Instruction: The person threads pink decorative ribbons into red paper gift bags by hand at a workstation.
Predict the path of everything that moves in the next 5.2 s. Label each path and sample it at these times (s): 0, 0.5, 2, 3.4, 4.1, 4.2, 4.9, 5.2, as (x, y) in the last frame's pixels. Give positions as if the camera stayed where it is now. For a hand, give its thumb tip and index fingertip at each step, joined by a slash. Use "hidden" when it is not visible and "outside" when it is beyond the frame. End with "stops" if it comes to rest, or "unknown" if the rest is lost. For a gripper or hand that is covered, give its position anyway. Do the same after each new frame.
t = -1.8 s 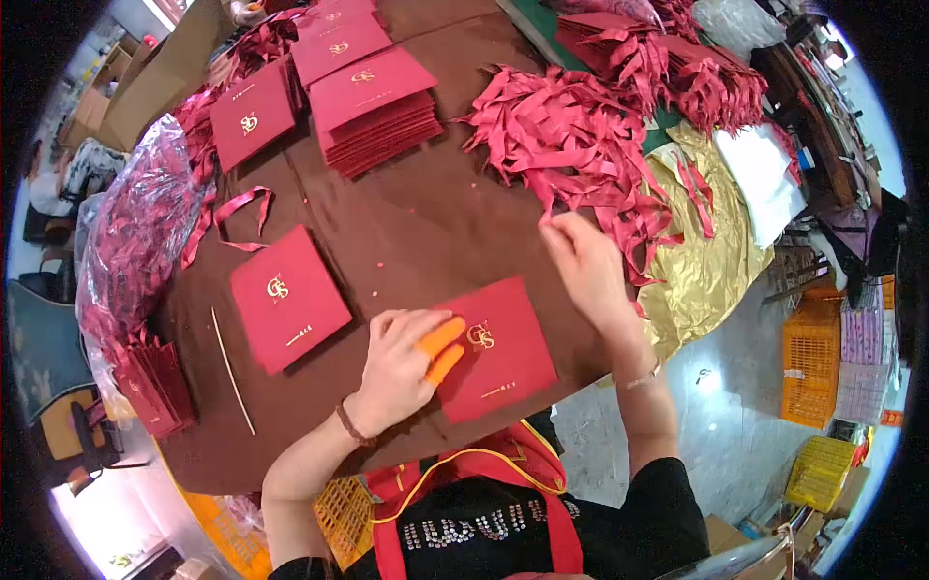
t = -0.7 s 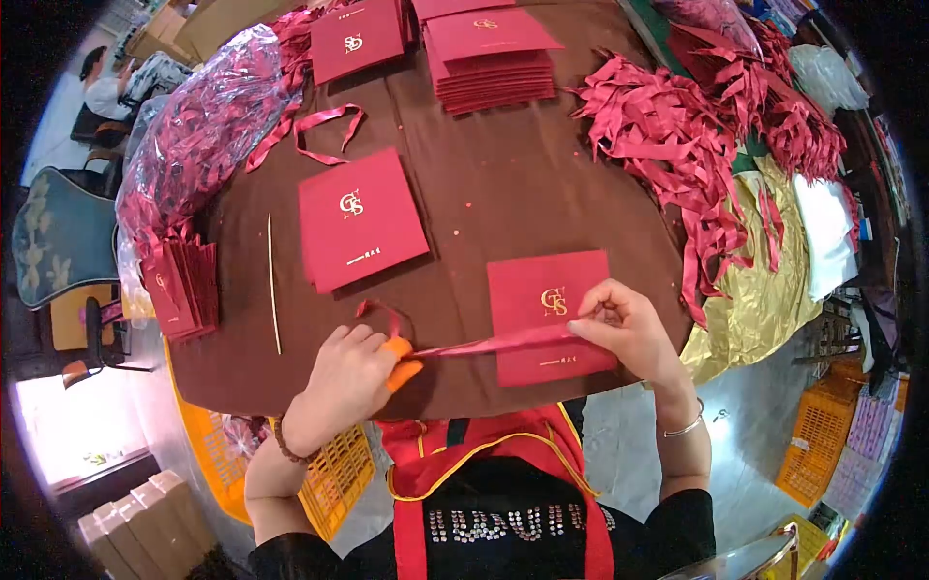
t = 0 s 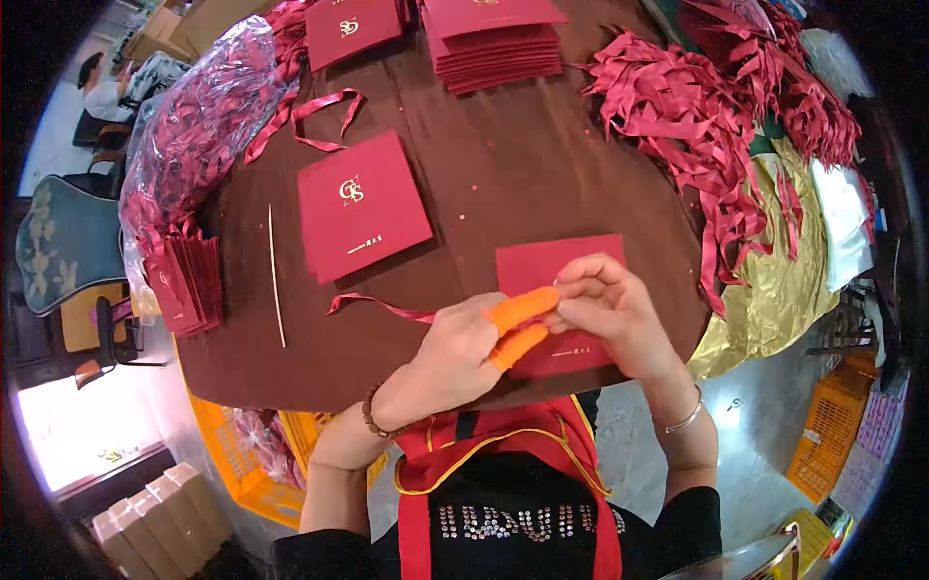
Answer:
red paper gift bag with gold logo: (563, 304) (564, 310) (557, 314) (556, 312) (560, 316) (562, 316) (548, 318) (548, 316)
pink satin ribbon: (433, 318) (426, 345) (480, 313) (477, 313) (471, 312) (472, 313) (448, 321) (458, 317)
left hand: (532, 335)/(536, 301) (525, 327)/(532, 306) (580, 284)/(575, 276) (569, 289)/(567, 281) (587, 293)/(589, 276) (584, 294)/(585, 279) (554, 281)/(550, 269) (562, 286)/(556, 274)
right hand: (564, 308)/(559, 277) (597, 289)/(609, 240) (616, 287)/(617, 273) (617, 286)/(616, 277) (618, 294)/(620, 284) (613, 292)/(616, 282) (605, 284)/(605, 278) (604, 283)/(605, 276)

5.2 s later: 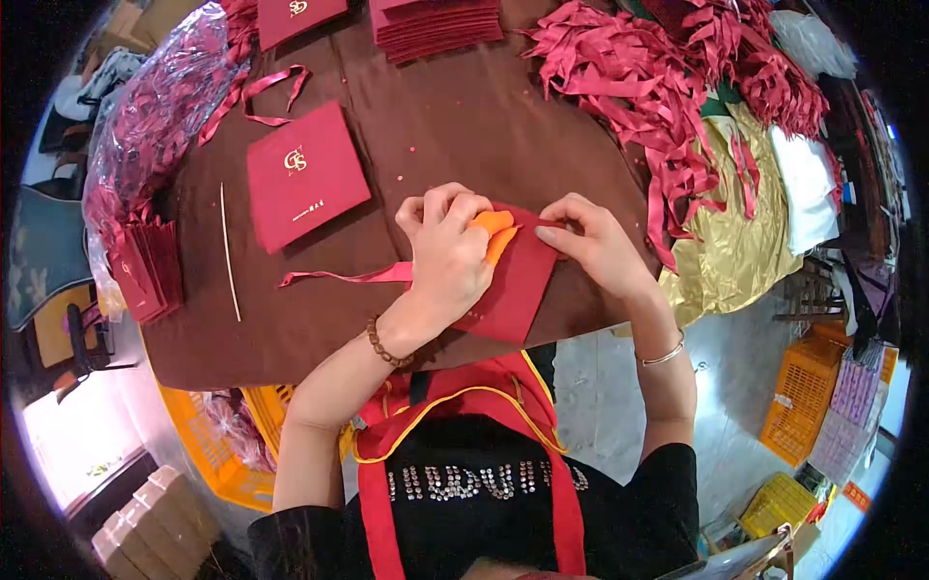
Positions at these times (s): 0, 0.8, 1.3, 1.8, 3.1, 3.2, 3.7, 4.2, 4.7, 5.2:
red paper gift bag with gold logo: (489, 271) (479, 273) (473, 274) (476, 271) (485, 274) (486, 275) (469, 287) (474, 286) (470, 288) (472, 277)
pink satin ribbon: (396, 273) (396, 276) (400, 275) (404, 263) (404, 260) (404, 259) (432, 284) (436, 271) (463, 268) (430, 267)
left hand: (499, 238)/(491, 226) (492, 242)/(485, 235) (499, 249)/(497, 241) (507, 255)/(506, 242) (509, 247)/(511, 228) (508, 248)/(510, 232) (507, 233)/(498, 237) (515, 232)/(505, 236) (512, 166)/(506, 168) (333, 290)/(332, 258)
right hand: (542, 234)/(543, 228) (536, 237)/(537, 231) (534, 241)/(536, 234) (541, 246)/(543, 243) (538, 257)/(542, 240) (536, 260)/(540, 241) (524, 262)/(531, 248) (525, 267)/(533, 248) (521, 276)/(532, 259) (531, 217)/(535, 204)

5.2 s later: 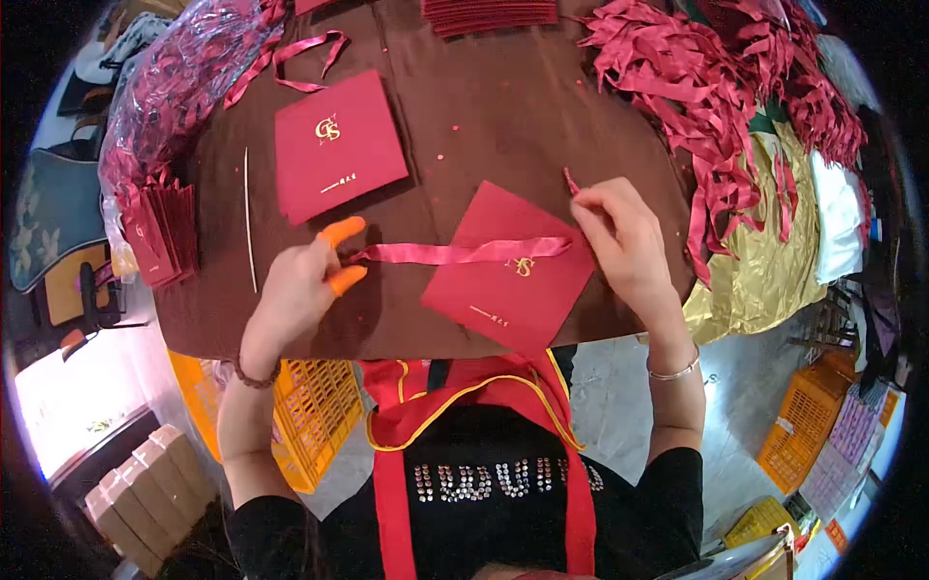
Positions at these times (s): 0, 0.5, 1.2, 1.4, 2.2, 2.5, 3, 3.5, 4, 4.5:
red paper gift bag with gold logo: (509, 270) (505, 269) (505, 277) (506, 279) (513, 283) (512, 283) (511, 284) (511, 286) stops
pink satin ribbon: (464, 254) (472, 258) (491, 260) (498, 264) (520, 270) (522, 272) (524, 273) (509, 270) (523, 274) (523, 277)
left hand: (359, 269)/(361, 235) (361, 254)/(360, 241) (409, 231)/(406, 215) (449, 239)/(460, 209) (491, 234)/(495, 215) (495, 231)/(500, 215) (500, 235)/(506, 221) (487, 221)/(475, 190) (495, 233)/(489, 186) (500, 230)/(491, 186)
right hand: (578, 214)/(583, 201) (540, 207)/(544, 192) (537, 228)/(539, 210) (539, 228)/(538, 213) (538, 234)/(534, 220) (538, 237)/(534, 221) (540, 238)/(535, 220) (539, 237)/(531, 223) (537, 241)/(528, 222) (542, 244)/(531, 224)

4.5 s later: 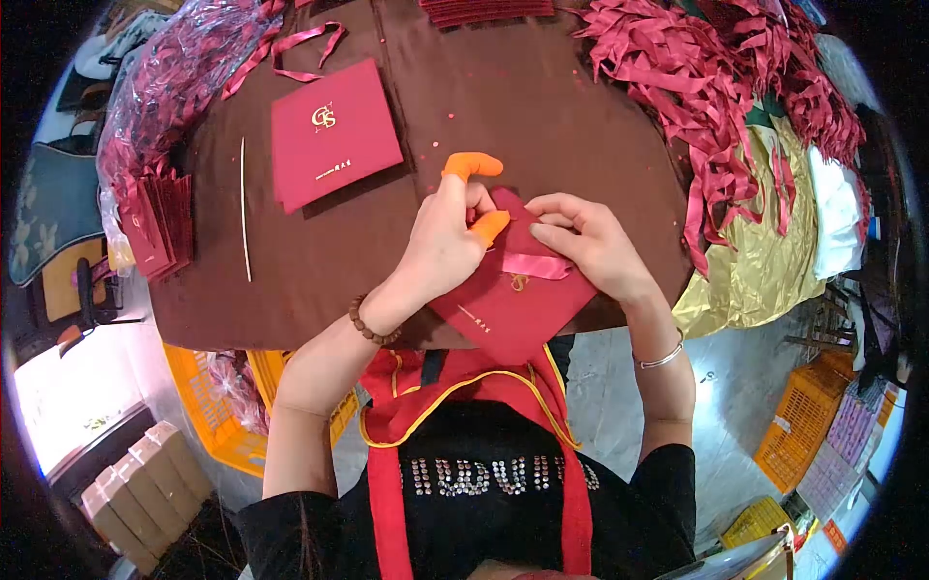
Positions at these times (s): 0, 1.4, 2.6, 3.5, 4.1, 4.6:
red paper gift bag with gold logo: (511, 278) (514, 274) (512, 278) (500, 301) (506, 298) (510, 302)
pink satin ribbon: (518, 264) (527, 261) (525, 269) (499, 285) (478, 314) (473, 323)
left hand: (495, 216)/(486, 172) (501, 221)/(512, 205) (496, 234)/(493, 209) (497, 251)/(495, 219) (486, 267)/(492, 236) (493, 257)/(499, 231)
right hand: (538, 230)/(526, 211) (538, 229)/(526, 212) (535, 233)/(522, 212) (528, 251)/(520, 233) (525, 251)/(523, 237) (527, 255)/(524, 244)

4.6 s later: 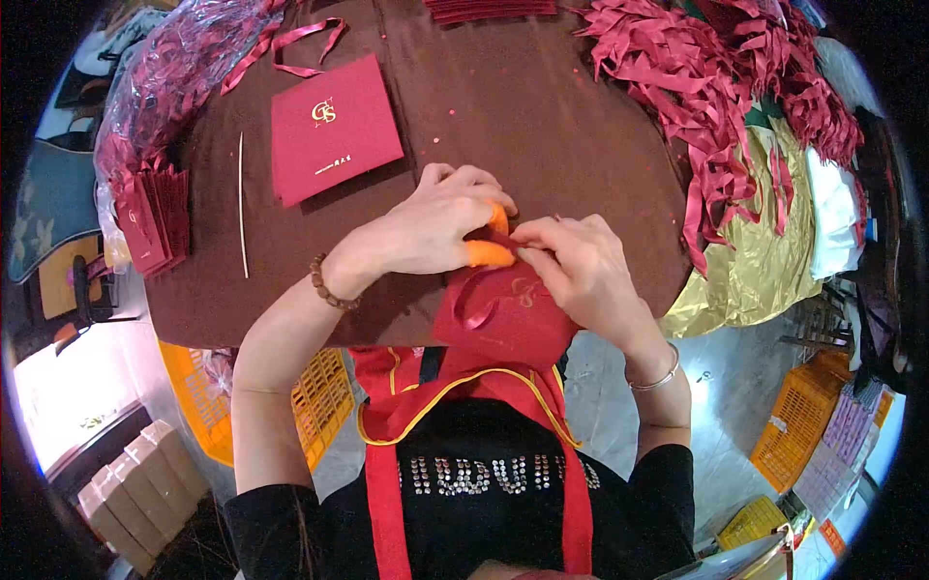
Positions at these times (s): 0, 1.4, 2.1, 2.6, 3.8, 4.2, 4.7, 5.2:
red paper gift bag with gold logo: (511, 299) (508, 309) (499, 331) (496, 326) (550, 212) (542, 216) (542, 216) (541, 226)
pink satin ribbon: (473, 319) (488, 304) (475, 337) (503, 278) (517, 132) (508, 130) stops
pink satin ribbon: hidden hidden hidden hidden (654, 207) (456, 286) (378, 239) (378, 239)
left hand: (493, 253)/(499, 227) (512, 190)/(530, 189) (534, 235)/(518, 255) (470, 115)/(476, 101) (553, 293)/(595, 259) (412, 315)/(437, 268) (531, 247)/(539, 190) (508, 217)/(509, 202)
right hand: (528, 251)/(525, 240) (571, 283)/(575, 250) (525, 324)/(543, 245) (530, 323)/(545, 237) (611, 284)/(611, 264) (530, 278)/(529, 269) (510, 233)/(539, 177) (590, 180)/(601, 153)

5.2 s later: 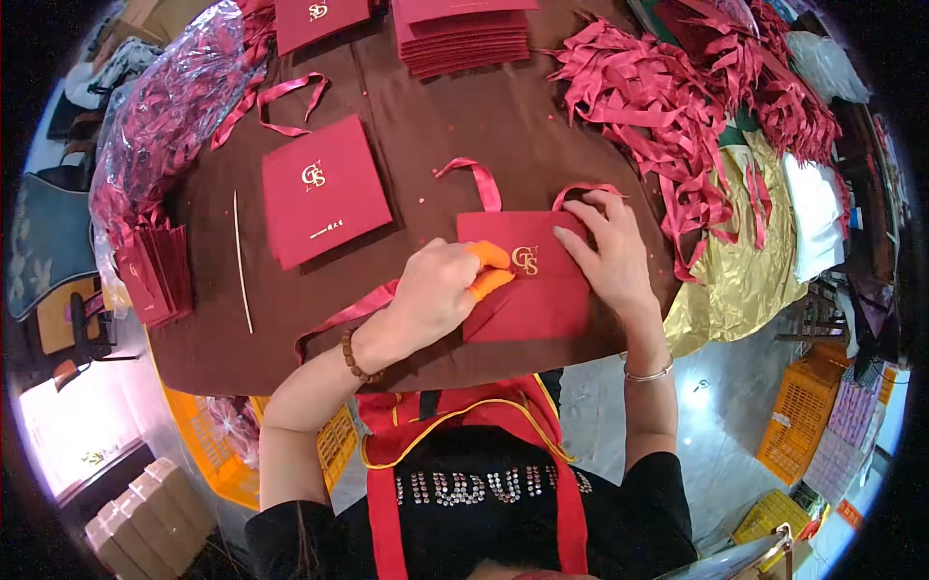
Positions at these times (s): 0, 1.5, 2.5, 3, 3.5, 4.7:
red paper gift bag with gold logo: (524, 275) (505, 301) (505, 302) (500, 302) (493, 298) (493, 309)
pink satin ribbon: (488, 191) (495, 210) (502, 205) (497, 206) (493, 203) (489, 208)
pink satin ribbon: (374, 302) (406, 304) (420, 299) (411, 303) (413, 305) (367, 320)
left hand: (492, 273)/(492, 259) (524, 273)/(527, 259) (529, 281)/(527, 274) (515, 264)/(519, 254) (518, 285)/(514, 281) (527, 281)/(529, 256)
right hand: (567, 230)/(577, 202) (559, 282)/(567, 260) (560, 278)/(565, 265) (561, 269)/(559, 267) (558, 272)/(557, 266) (554, 292)/(554, 278)

